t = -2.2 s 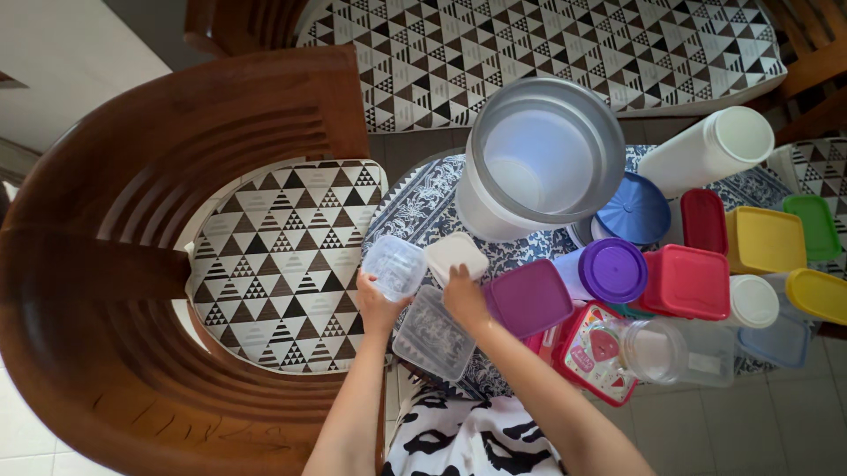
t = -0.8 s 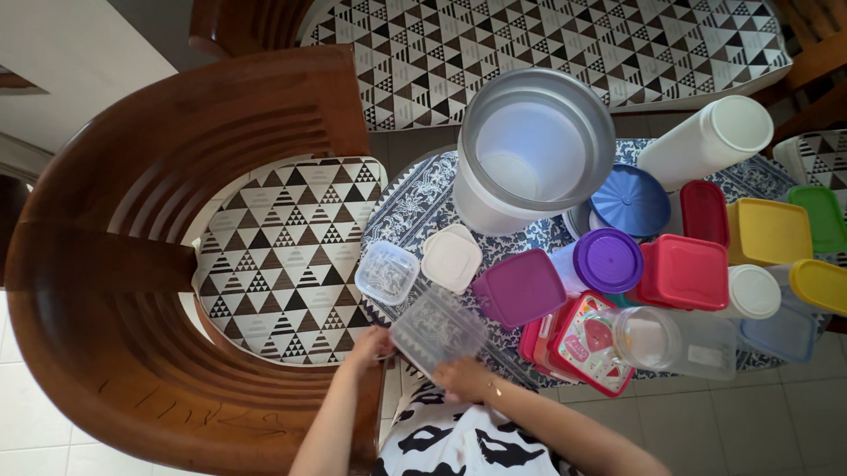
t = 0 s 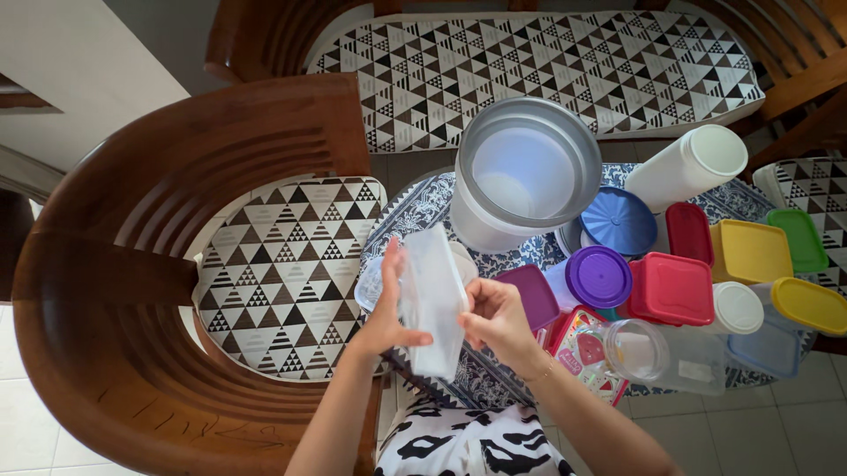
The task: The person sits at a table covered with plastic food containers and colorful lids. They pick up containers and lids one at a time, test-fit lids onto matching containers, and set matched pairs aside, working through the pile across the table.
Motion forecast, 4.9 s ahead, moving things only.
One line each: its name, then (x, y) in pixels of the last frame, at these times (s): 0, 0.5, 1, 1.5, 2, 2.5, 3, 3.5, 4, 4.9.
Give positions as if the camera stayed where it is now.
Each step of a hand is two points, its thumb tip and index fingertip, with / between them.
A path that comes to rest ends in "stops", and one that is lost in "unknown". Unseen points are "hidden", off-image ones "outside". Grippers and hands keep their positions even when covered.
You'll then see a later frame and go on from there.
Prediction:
clear rectangular container: (426, 304) (433, 320) (435, 345) (414, 327) (332, 323) (365, 355) (442, 376) (459, 363) (475, 366) (475, 366)
clear rectangular lid: (442, 300) (450, 319) (463, 346) (449, 338) (463, 249) (449, 265) (449, 272) (449, 272) (449, 272) hidden
purple square container: (525, 301) (525, 301) (525, 301) (525, 301) (525, 301) (525, 301) (525, 301) (511, 302) (529, 289) (503, 297)
purple square lid: (528, 294) (528, 294) (528, 294) (528, 294) (528, 294) (528, 294) (528, 294) (514, 300) (532, 286) (501, 290)
left hand: (432, 347)/(391, 241) (434, 351)/(405, 261) (432, 384)/(424, 271) (412, 366)/(394, 277) (273, 341)/(323, 279) (305, 349)/(362, 309) (414, 346)/(423, 338) (437, 353)/(433, 327) (383, 305)/(335, 305) (505, 345)/(452, 269)
right hand: (460, 316)/(469, 312) (447, 327)/(460, 323) (474, 229)/(466, 254) (483, 231)/(487, 253) (499, 220)/(525, 235) (470, 248)/(472, 237) (517, 276)/(525, 259) (544, 290)/(545, 285) (570, 276)/(567, 270) (503, 316)/(520, 271)

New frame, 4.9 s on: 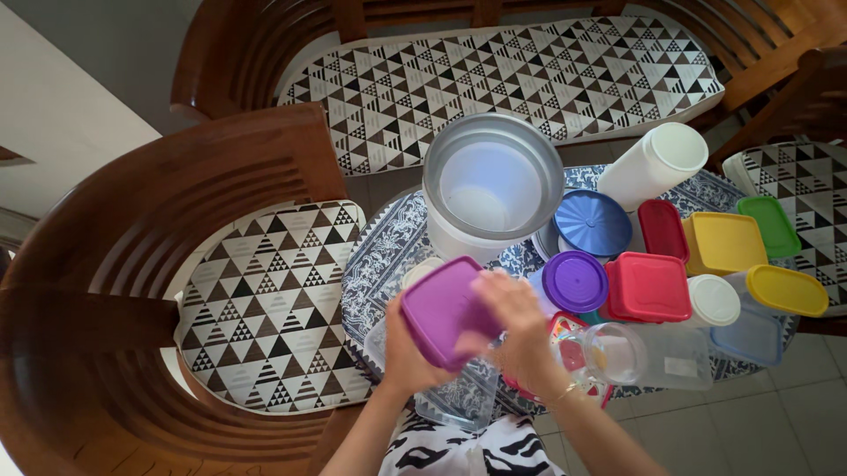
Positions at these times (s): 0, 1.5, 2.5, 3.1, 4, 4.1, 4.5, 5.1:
small clear square container: (377, 344) (377, 344) (404, 334) (398, 334) stops
purple square container: (442, 321) (352, 283) stops
purple square lid: (453, 311) (444, 283) stops
clear round jar: (598, 354) (598, 354) (585, 333) (495, 338) (444, 332) (422, 338) (388, 365) (458, 334)
clear round jar lid: (613, 354) (613, 354) hidden (537, 324) (484, 318) (484, 297) (444, 292) (445, 284)
left hand: (468, 363)/(413, 291) (375, 310)/(323, 291) (394, 338)/(375, 326) (480, 359)/(469, 305) (436, 358)/(415, 308) (397, 342)/(407, 316) (341, 368)/(383, 350) (410, 342)/(418, 346)
right hand: (463, 335)/(477, 287) (472, 312)/(475, 300) (549, 320)/(573, 273) (505, 349)/(525, 289) (481, 341)/(469, 285) (490, 335)/(473, 276) (433, 316)/(456, 275) (487, 323)/(471, 304)

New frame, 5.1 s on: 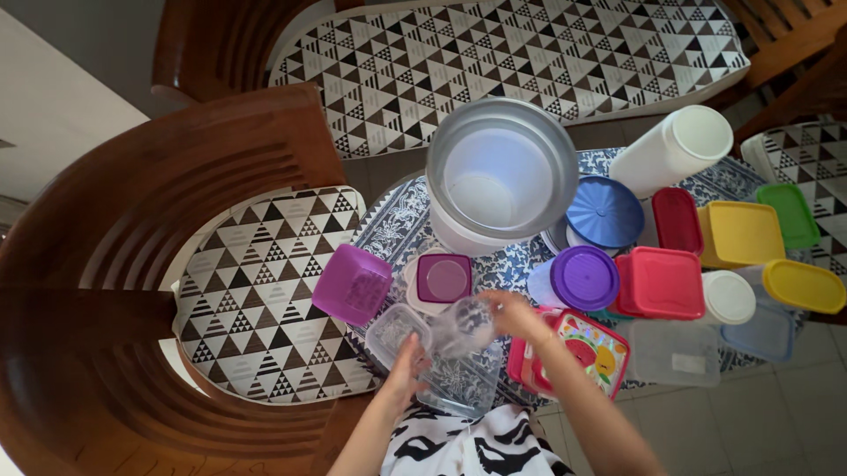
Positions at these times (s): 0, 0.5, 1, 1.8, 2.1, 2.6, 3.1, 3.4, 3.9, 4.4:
small clear square container: (396, 336) (396, 336) (407, 338) (443, 359) (428, 344) (416, 345) stops
clear round jar: (461, 329) (490, 300) (498, 299) stops
red divided lunch box: (581, 357) (581, 357) (581, 357) (581, 357) (581, 357) (577, 353) (524, 376) (494, 419) (477, 453) (472, 437)
fruit-print lunch box lid: (586, 354) (586, 354) (586, 354) (586, 354) (586, 354) (585, 351) (557, 380) (526, 426) (528, 467) (523, 424)
left hand: (411, 337)/(419, 339) (414, 355)/(418, 350) (399, 383)/(402, 364) (440, 390)/(444, 392) (422, 374)/(426, 375) (531, 357)/(529, 334) (516, 452)/(524, 304) (474, 457)/(494, 307) (462, 435)/(506, 404) (473, 439)/(533, 374)
right hand: (491, 317)/(474, 298) (511, 290)/(504, 279) (482, 374)/(484, 365) (485, 386)/(473, 368) (574, 350)/(580, 336) (619, 343)/(619, 329) (564, 375)/(549, 362) (540, 368)/(530, 335) (477, 406)/(485, 403) outside

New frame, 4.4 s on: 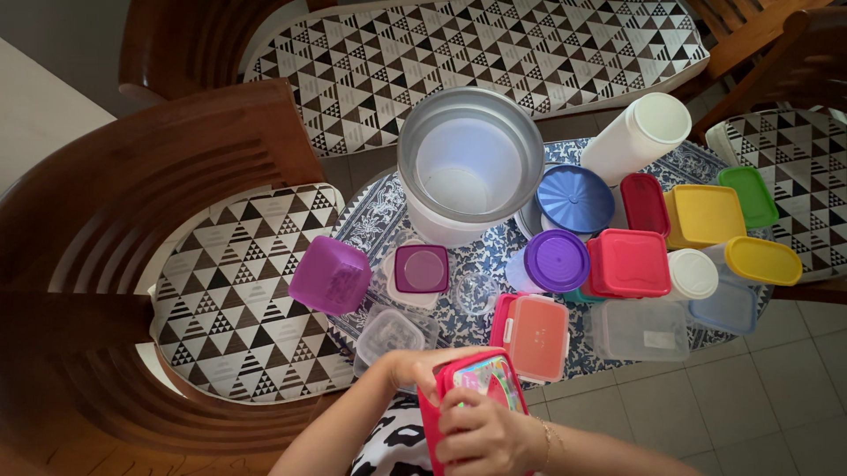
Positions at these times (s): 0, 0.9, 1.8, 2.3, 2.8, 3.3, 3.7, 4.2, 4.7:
red divided lunch box: (439, 416) (389, 341) (409, 371) (409, 345) (415, 337) (431, 345) stops
fruit-print lunch box lid: (486, 398) (475, 313) (420, 326) (424, 272) (421, 278) stops
orange lunch box: (536, 338) (536, 338) (536, 338) (536, 338) (537, 325) (544, 328) (547, 351) (529, 328) (537, 315)
clear lid with white clips: (537, 337) (537, 337) (537, 337) (537, 337) (537, 328) (539, 331) (537, 353) (514, 326) (530, 313)
left hand: (439, 417)/(500, 354) (394, 387)/(361, 348) (396, 316)/(386, 304) (387, 328)/(381, 317) (431, 327)/(427, 317) (531, 334)/(511, 309) (526, 335)/(508, 345) (499, 307)/(494, 306) (467, 289)/(485, 287)
right hand: outside/(449, 466) (491, 248)/(486, 279) (447, 298)/(439, 298) (446, 265)/(442, 256) (552, 304)/(556, 293) (552, 323)/(549, 324) (556, 341)/(561, 342) (534, 309)/(534, 306) (562, 295)/(547, 283)

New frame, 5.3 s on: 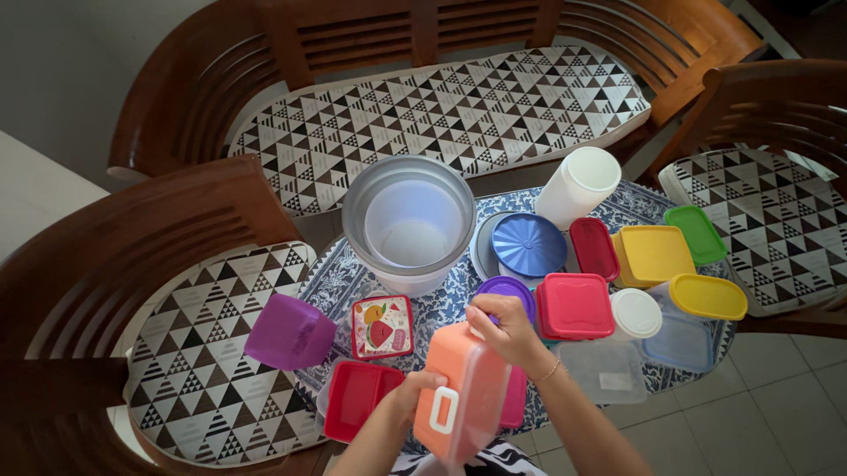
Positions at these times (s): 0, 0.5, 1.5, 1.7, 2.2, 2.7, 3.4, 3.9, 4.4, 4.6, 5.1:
clear round jar: (436, 339) (436, 339) (436, 339) (436, 339) (436, 339) (437, 355) (440, 307) stops
orange lunch box: (454, 394) (415, 367) (316, 465) (331, 444) (350, 423) (351, 413) (374, 391) (423, 361) (414, 377) (417, 369) (406, 369)
clear lid with white clips: (478, 395) (460, 400) (374, 317) stops
pink square lunch box: (511, 398) (511, 398) (511, 398) (511, 398) (511, 398) (511, 398) (511, 398) (511, 398) (511, 398) (511, 398) (501, 380)
pink square lid: (512, 395) (512, 395) (512, 395) (512, 395) (512, 395) (512, 395) (512, 395) (512, 395) (512, 395) (512, 395) (501, 377)
left hand: (439, 380)/(467, 376) (395, 357)/(428, 328) (292, 470)/(318, 427) (314, 437)/(331, 416) (334, 420)/(356, 415) (338, 414)/(351, 406) (364, 388)/(376, 377) (366, 388)/(350, 374) (354, 411)/(344, 392) (352, 406)/(344, 389) (388, 386)/(386, 371)
right hand: (470, 311)/(479, 322) (483, 321)/(489, 332) (404, 325)/(395, 324) (422, 322)/(414, 320) (432, 328)/(430, 327) (432, 339)/(425, 322) (414, 381)/(419, 362) (443, 376)/(440, 370) (447, 381)/(454, 368) (445, 375)/(456, 360) (528, 389)/(533, 379)

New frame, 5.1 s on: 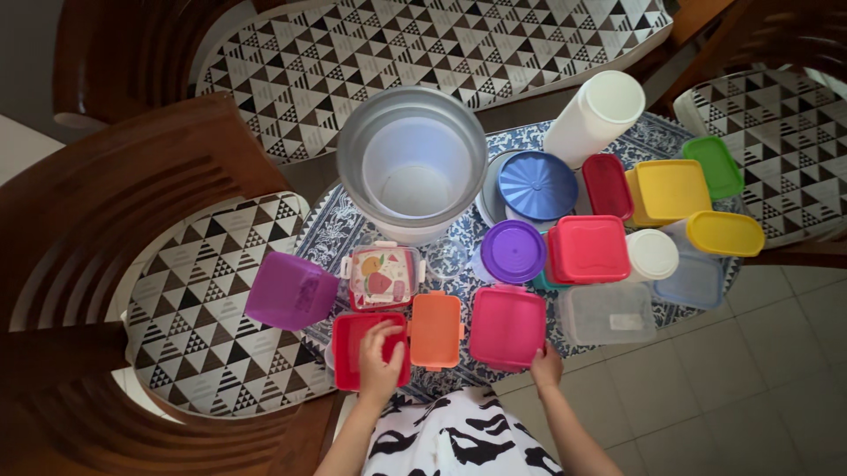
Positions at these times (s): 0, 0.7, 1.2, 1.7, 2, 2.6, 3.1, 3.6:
pink square lunch box: (507, 329) (457, 336) (457, 399) (418, 400) (370, 399) (324, 416) (431, 361) (511, 352)
pink square lid: (507, 327) (459, 331) (462, 401) (463, 412) (480, 347) (393, 287) stops
left hand: (399, 345)/(397, 331) (432, 325)/(425, 279) (447, 367)/(453, 320) (422, 368)/(435, 344) (315, 403)/(320, 356) (254, 431)/(266, 394) (387, 361)/(382, 320) (412, 364)/(407, 348)
right hand: (536, 338)/(541, 328) (505, 355)/(508, 334) (456, 333)/(451, 319) (483, 347)/(479, 334) (524, 312)/(519, 280) (418, 267)/(429, 251) (460, 348)/(455, 323) (532, 352)/(540, 326)

